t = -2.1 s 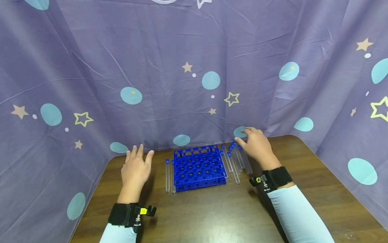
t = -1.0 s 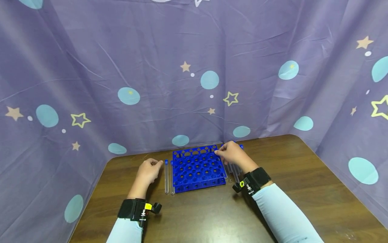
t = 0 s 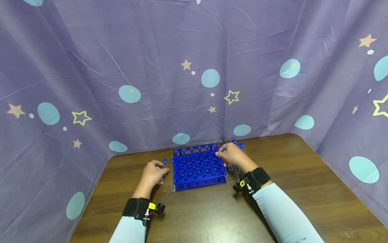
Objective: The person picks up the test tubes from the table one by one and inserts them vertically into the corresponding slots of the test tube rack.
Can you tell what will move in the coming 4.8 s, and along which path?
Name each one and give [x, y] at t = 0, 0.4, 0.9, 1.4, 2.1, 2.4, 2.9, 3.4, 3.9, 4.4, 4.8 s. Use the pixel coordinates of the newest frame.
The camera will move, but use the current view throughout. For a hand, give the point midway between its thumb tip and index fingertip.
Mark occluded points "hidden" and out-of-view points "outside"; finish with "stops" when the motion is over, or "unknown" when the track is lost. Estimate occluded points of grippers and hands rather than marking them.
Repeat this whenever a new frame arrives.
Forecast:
clear test tube with blue cap: [165, 176] [165, 176] [164, 177] [162, 176] [159, 167] [158, 163] [158, 161] [158, 157] [159, 152] [162, 146] [166, 139]
left hand: [162, 168] [162, 168] [162, 168] [159, 168] [154, 159] [152, 155] [152, 153] [152, 150] [152, 147] [156, 141] [159, 135]

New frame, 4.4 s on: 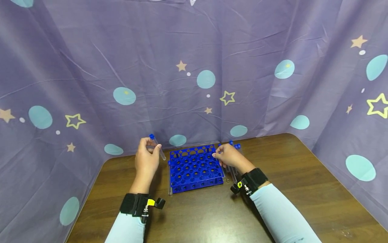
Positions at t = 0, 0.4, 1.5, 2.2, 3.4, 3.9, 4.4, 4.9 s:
clear test tube with blue cap: [158, 148] [162, 141] [171, 145] stops
left hand: [152, 143] [155, 137] [165, 141] [166, 143] [168, 145] [162, 151] [163, 160] [166, 164]

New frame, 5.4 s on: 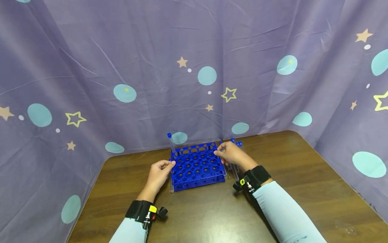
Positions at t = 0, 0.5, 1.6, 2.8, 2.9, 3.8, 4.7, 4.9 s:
clear test tube with blue cap: hidden hidden [245, 156] [249, 157] [249, 157] [250, 157] [247, 147] [242, 142]
right hand: [212, 154] [211, 154] [233, 144] [240, 151] [240, 152] [241, 152] [240, 140] [237, 135]

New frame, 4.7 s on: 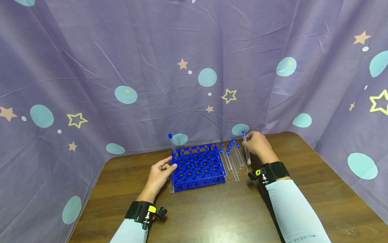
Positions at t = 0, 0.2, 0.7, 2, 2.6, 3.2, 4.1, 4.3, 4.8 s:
clear test tube with blue cap: [247, 148] [243, 143] [239, 135] [221, 129] [194, 129] [182, 137] [181, 145] stops
right hand: [241, 141] [237, 135] [235, 127] [214, 122] [187, 123] [176, 131] [176, 141] stops

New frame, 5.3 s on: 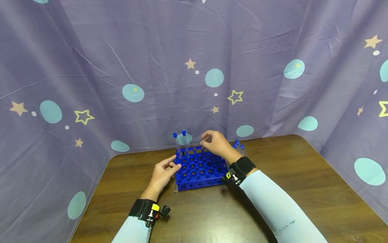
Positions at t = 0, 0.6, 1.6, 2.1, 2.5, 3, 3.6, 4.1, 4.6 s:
clear test tube with blue cap: [245, 153] [245, 153] [245, 153] [245, 153] [248, 159] [250, 160] stops
right hand: [196, 141] [224, 136] [245, 144] [243, 148] [242, 150] [241, 151] stops

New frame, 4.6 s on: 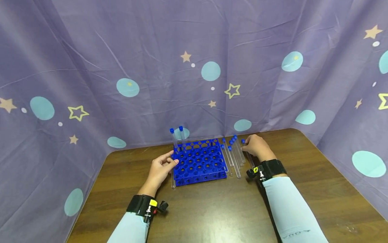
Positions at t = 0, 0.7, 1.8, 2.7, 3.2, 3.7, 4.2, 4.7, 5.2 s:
clear test tube with blue cap: [249, 155] [249, 153] [246, 136] [245, 132] [244, 131] [241, 131] [235, 130] [226, 129] [213, 128]
right hand: [240, 148] [241, 144] [242, 125] [242, 122] [242, 122] [239, 121] [233, 121] [223, 120] [209, 119]

